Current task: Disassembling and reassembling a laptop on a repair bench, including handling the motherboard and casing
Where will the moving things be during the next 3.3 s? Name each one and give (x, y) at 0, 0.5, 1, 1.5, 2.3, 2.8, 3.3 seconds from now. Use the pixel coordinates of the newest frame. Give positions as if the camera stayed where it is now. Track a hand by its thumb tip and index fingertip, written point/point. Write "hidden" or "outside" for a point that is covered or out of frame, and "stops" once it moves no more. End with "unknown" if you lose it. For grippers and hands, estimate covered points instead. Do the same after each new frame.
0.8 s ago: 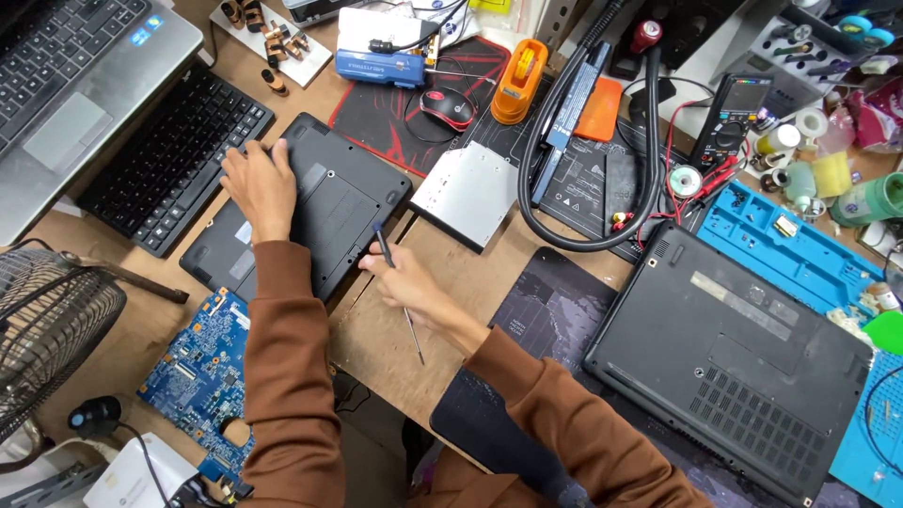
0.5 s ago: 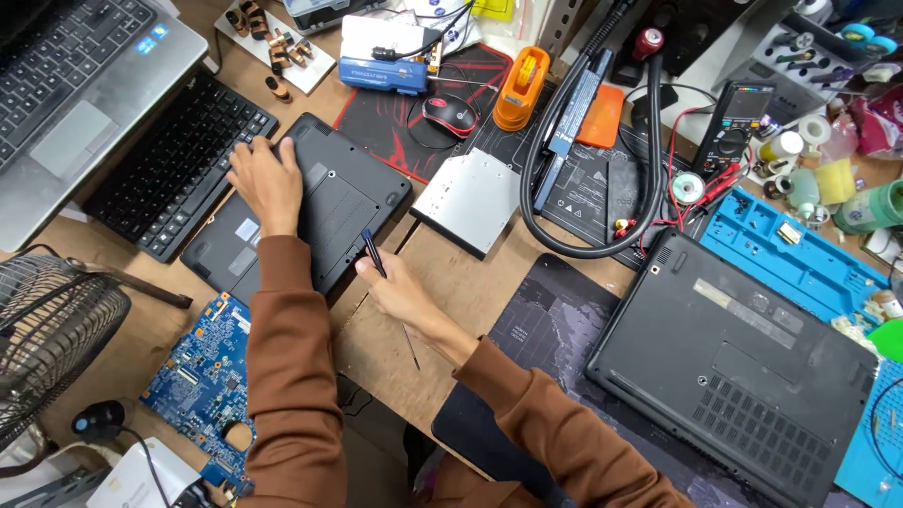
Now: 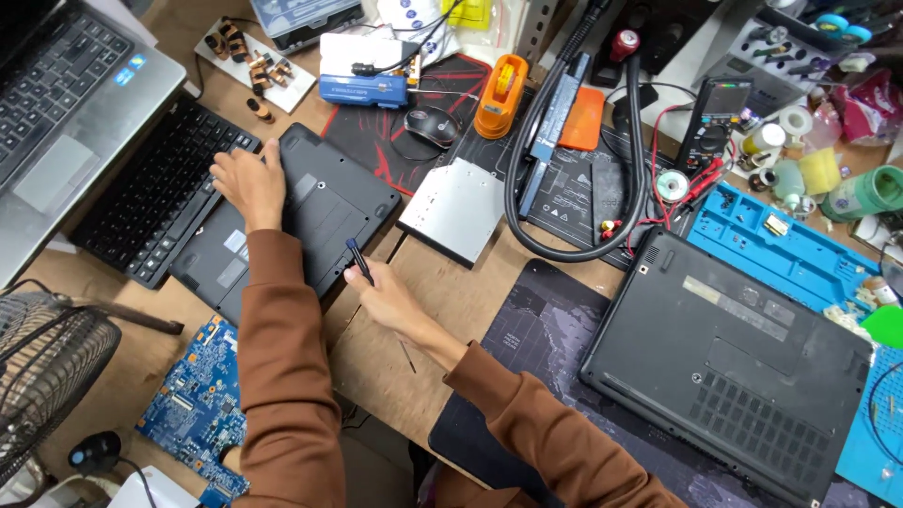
black laptop with white and blue stickers on its underside: (286, 226) (276, 207) (284, 182) (525, 256) (775, 327) (803, 320) (843, 330)
screwdriver with black and blue handle: (381, 303) (382, 294) (401, 266) (662, 299) outside outside outside
left hand: (275, 142)/(250, 160) (277, 121)/(241, 133) (216, 74)/(205, 91) (451, 150)/(441, 177) (685, 209)/(663, 239) (685, 217)/(668, 248) (759, 220)/(748, 244)
right hand: (346, 273)/(347, 287) (354, 258)/(353, 266) (375, 220)/(375, 234) (634, 260)/(623, 265) outside outside outside

